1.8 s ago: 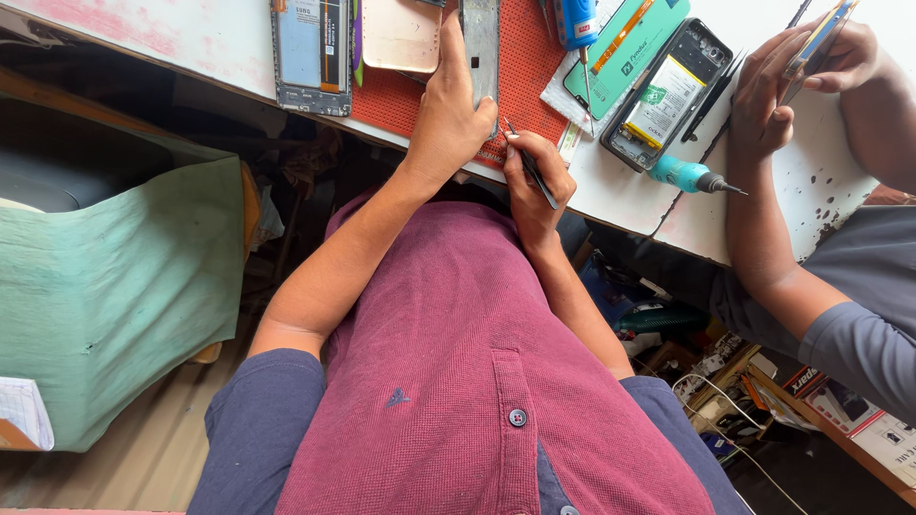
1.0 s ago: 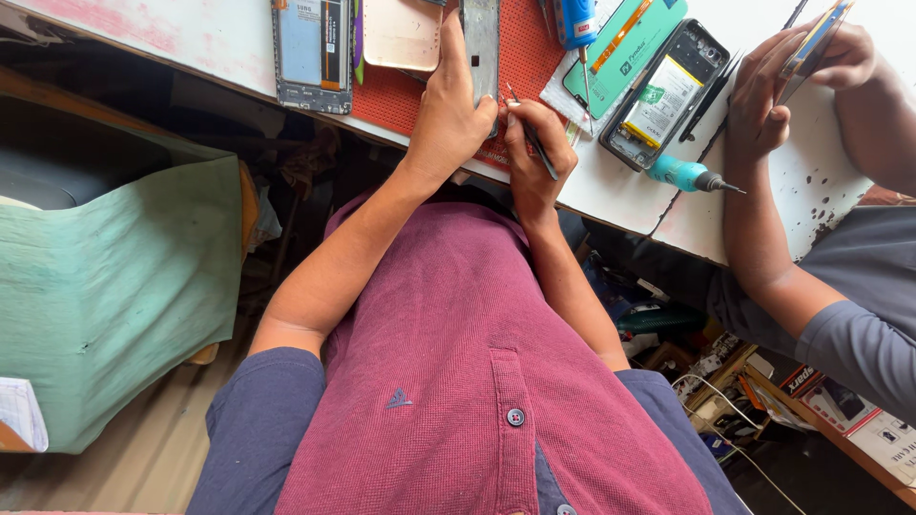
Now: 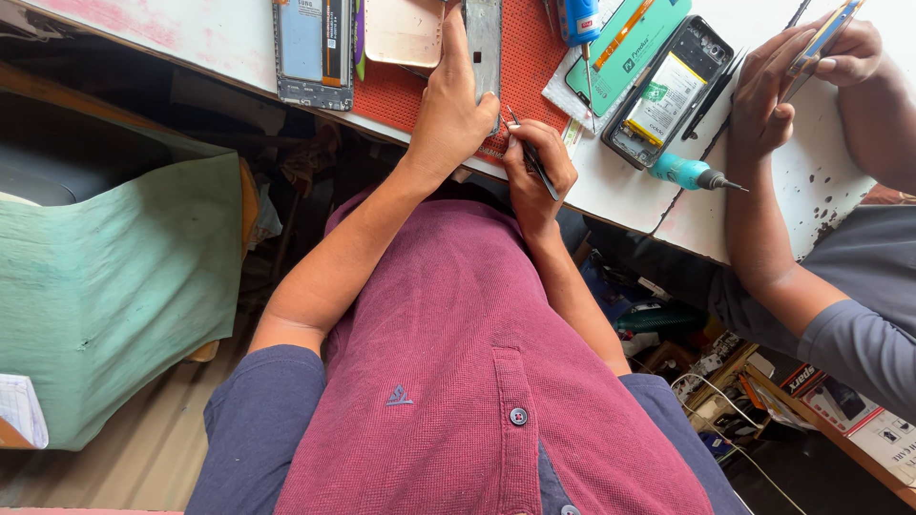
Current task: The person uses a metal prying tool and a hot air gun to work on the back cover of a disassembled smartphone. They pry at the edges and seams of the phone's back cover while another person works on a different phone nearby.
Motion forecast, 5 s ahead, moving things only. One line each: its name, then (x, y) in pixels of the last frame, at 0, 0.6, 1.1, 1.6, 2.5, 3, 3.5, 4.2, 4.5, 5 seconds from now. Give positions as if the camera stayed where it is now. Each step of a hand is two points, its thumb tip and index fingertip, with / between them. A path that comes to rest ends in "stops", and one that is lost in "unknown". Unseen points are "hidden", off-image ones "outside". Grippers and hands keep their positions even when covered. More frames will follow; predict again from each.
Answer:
black metal tweezers: (535, 160) (531, 144) (529, 108) (524, 66) (523, 45) (531, 27) stops
right hand: (514, 138)/(518, 130) (508, 122)/(514, 113) (507, 86)/(513, 75) (507, 46)/(513, 37) (512, 20)/(512, 7) (518, 3)/outside (513, 2)/outside (518, 2)/outside stops

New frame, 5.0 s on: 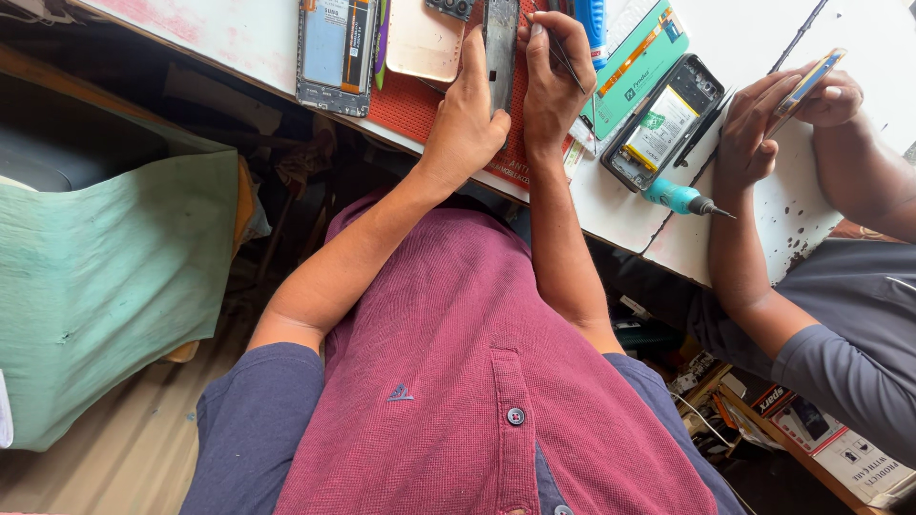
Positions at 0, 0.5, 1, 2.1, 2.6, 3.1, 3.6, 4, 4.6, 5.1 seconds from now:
gray metal smartphone frame: (501, 59) (500, 57) (493, 52) (657, 313) (631, 242) (527, 120) (519, 113) (517, 111) (516, 111) (519, 103)
black metal tweezers: (560, 51) (560, 51) (567, 59) (628, 137) stops
teal needle-tip squeeze bottle: (680, 199) (680, 199) (680, 199) (680, 199) (680, 199) (651, 197) (570, 121) (567, 114) (568, 118) (568, 126)
left hand: (499, 109)/(476, 22) (498, 107)/(479, 22) (498, 102)/(464, 13) (611, 399)/(657, 243) (626, 296)/(629, 185) (526, 144)/(516, 64) (514, 141)/(506, 69) (513, 140)/(500, 71) (511, 140)/(501, 69) (514, 132)/(512, 63)
right hand: (539, 30)/(537, 19) (538, 28)/(536, 16) (540, 38)/(540, 25) (613, 206)/(629, 190) (678, 211)/(741, 222) (670, 190)/(709, 171) (581, 131)/(617, 112) (572, 123)/(606, 105) (570, 125)/(603, 106) (568, 132)/(600, 116)

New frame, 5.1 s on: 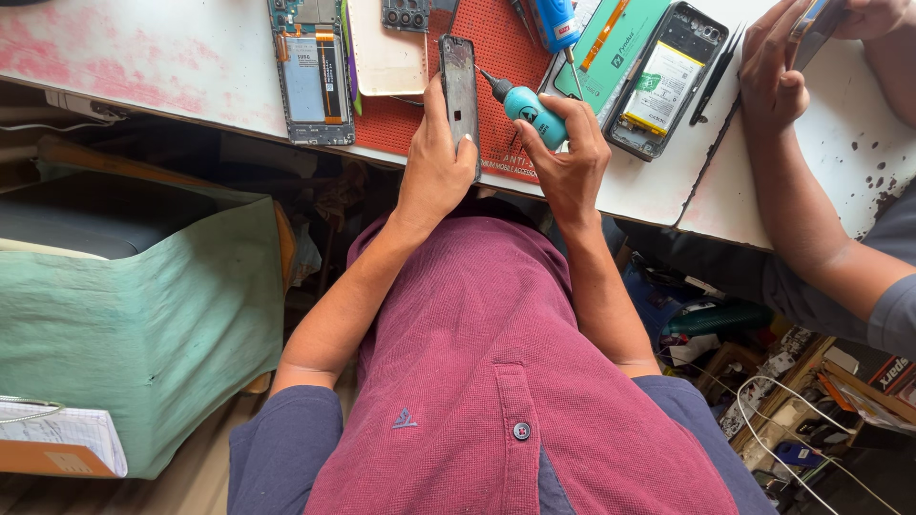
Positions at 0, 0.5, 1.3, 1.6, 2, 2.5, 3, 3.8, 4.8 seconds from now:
gray metal smartphone frame: (461, 106) (463, 102) (461, 79) stops
black metal tweezers: (534, 122) (534, 122) (534, 122) (534, 122) (534, 122) (534, 122) (534, 122) (547, 118) (619, 163)
teal needle-tip squeeze bottle: (530, 114) (534, 132) (542, 194) (542, 197) (543, 194) (607, 153) (731, 168) (703, 159) (703, 159)
left hand: (465, 135)/(442, 69) (465, 133)/(443, 65) (462, 112)/(432, 43) stops
right hand: (517, 123)/(544, 100) (520, 142)/(546, 119) (526, 201)/(549, 182) (526, 206)/(548, 185) (527, 201)/(550, 180) (593, 167)/(631, 150) (710, 168)/(766, 169) (535, 134)/(540, 115) (595, 166)/(606, 149)

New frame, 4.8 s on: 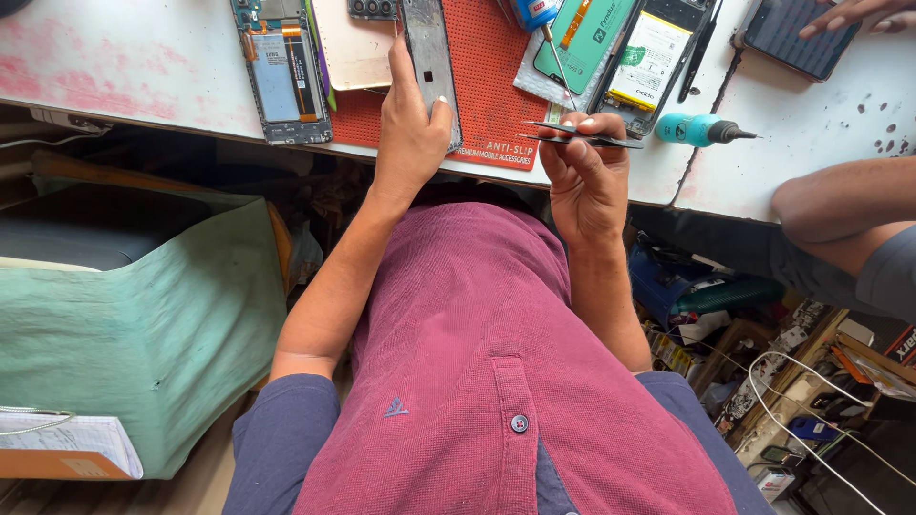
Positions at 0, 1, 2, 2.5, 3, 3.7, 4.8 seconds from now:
black metal tweezers: (584, 136) (519, 156) (519, 155) (519, 156) (517, 156) (503, 130) (507, 146)
right hand: (574, 143)/(585, 126) (499, 145)/(503, 124) (497, 146)/(502, 122) (495, 146)/(502, 124) (495, 146)/(501, 124) (481, 116)/(485, 93) (488, 136)/(493, 117)

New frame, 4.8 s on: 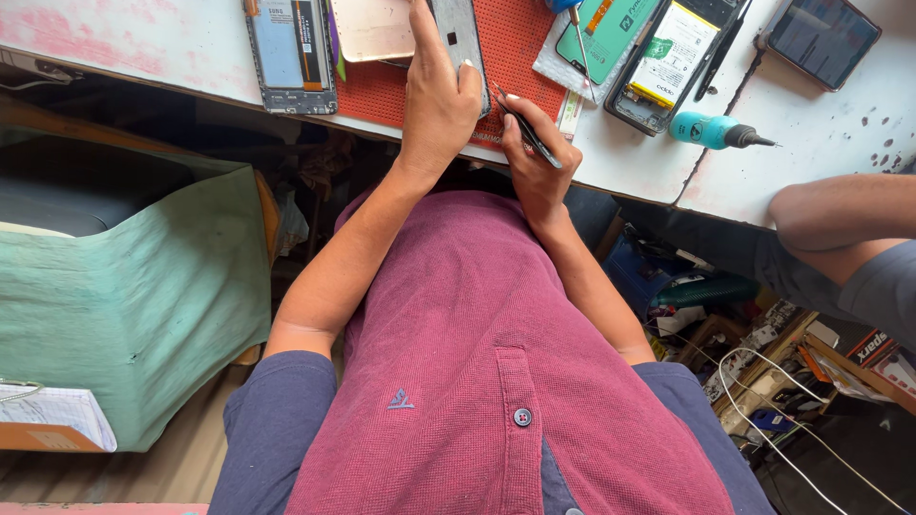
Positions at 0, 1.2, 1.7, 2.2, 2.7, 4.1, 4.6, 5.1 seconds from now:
black metal tweezers: (530, 134) (525, 104) (519, 83) (521, 85) (523, 84) outside outside outside
right hand: (510, 123)/(517, 103) (501, 83)/(505, 61) (498, 67)/(503, 46) (499, 69)/(501, 48) (499, 69)/(502, 48) outside stops

